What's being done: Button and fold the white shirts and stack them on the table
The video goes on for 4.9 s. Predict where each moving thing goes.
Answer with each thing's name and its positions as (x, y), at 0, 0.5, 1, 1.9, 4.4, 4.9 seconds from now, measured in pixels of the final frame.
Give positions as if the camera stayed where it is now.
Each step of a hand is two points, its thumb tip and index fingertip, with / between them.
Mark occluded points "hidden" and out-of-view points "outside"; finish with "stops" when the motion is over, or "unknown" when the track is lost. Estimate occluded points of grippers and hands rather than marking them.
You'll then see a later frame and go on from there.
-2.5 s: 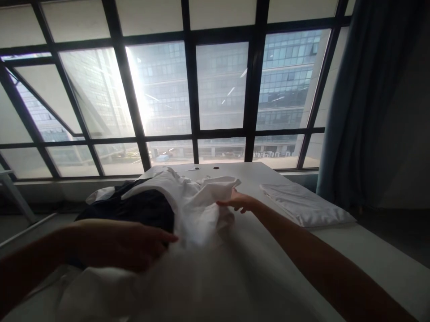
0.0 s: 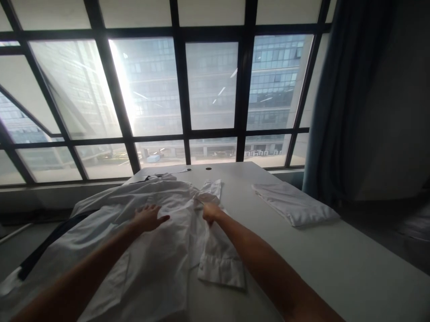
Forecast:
white button-up shirt: (144, 246) (148, 238) (134, 249) (68, 303) stops
white button-up shirt: (294, 204) (295, 201) (275, 212) outside (234, 315) (236, 311)
left hand: (170, 216)/(163, 207) (224, 232)/(223, 231) unknown

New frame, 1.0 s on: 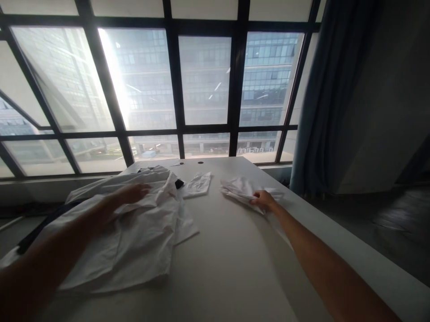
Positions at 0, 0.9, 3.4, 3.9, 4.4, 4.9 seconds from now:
white button-up shirt: (124, 227) (66, 256) stops
white button-up shirt: (250, 195) (224, 268) (202, 267) (206, 268) (200, 269) (201, 271)
right hand: (250, 202)/(254, 200) (249, 166)/(259, 165) (214, 241)/(211, 230) (204, 228)/(209, 228) (207, 229)/(209, 231) (207, 228)/(207, 231)

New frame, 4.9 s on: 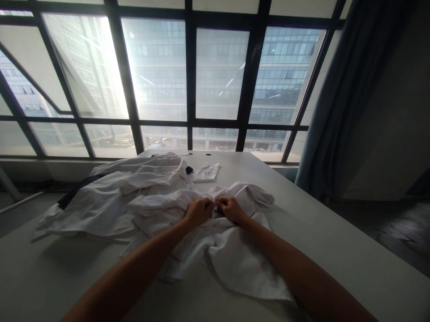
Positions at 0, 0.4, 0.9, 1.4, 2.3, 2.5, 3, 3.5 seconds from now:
white button-up shirt: (214, 228) (216, 230) (216, 229) (213, 226) (211, 227) (210, 219) stops
left hand: (213, 204)/(214, 206) (213, 206)/(214, 208) (214, 207)/(215, 209) (203, 196)/(204, 198) (209, 213)/(210, 215) (210, 210)/(209, 207) (207, 204)/(206, 205) (213, 205)/(212, 210)
right hand: (216, 203)/(216, 207) (220, 208)/(219, 208) (220, 210)/(219, 209) (228, 191)/(226, 196) (213, 226)/(220, 222) (211, 212)/(214, 207) (215, 212)/(215, 211) (215, 207)/(215, 210)

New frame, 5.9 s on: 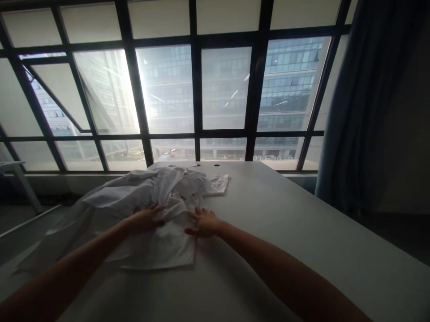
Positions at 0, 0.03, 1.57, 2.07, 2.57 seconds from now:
white button-up shirt: (158, 210) (157, 211) (150, 197) (221, 255) (207, 236)
left hand: (163, 219)/(163, 205) (163, 220)/(162, 208) (167, 179)/(164, 184) (231, 211)/(224, 224) (163, 205)/(158, 198)
right hand: (183, 233)/(187, 212) (181, 237)/(185, 214) (262, 220)/(260, 222) (261, 222)/(260, 211) (237, 207)/(231, 194)

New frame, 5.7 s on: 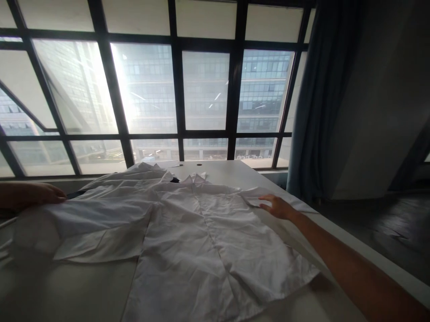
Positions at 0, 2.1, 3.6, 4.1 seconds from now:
white button-up shirt: (205, 241) (208, 246) (207, 231) (204, 230)
right hand: (261, 205)/(258, 199) (223, 202)/(232, 202) (219, 194)/(221, 189) (237, 191)/(242, 187)

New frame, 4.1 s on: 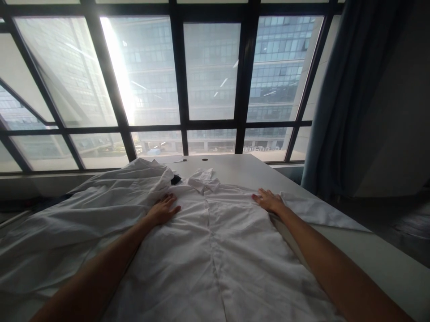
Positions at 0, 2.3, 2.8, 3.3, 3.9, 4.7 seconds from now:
white button-up shirt: (212, 243) (213, 261) (213, 258) (214, 258) (216, 262) (210, 252)
right hand: (252, 195)/(256, 190) (271, 207)/(271, 209) (272, 208)/(271, 209) (271, 208)/(271, 209) (266, 203)/(264, 200) (222, 201)/(225, 195)

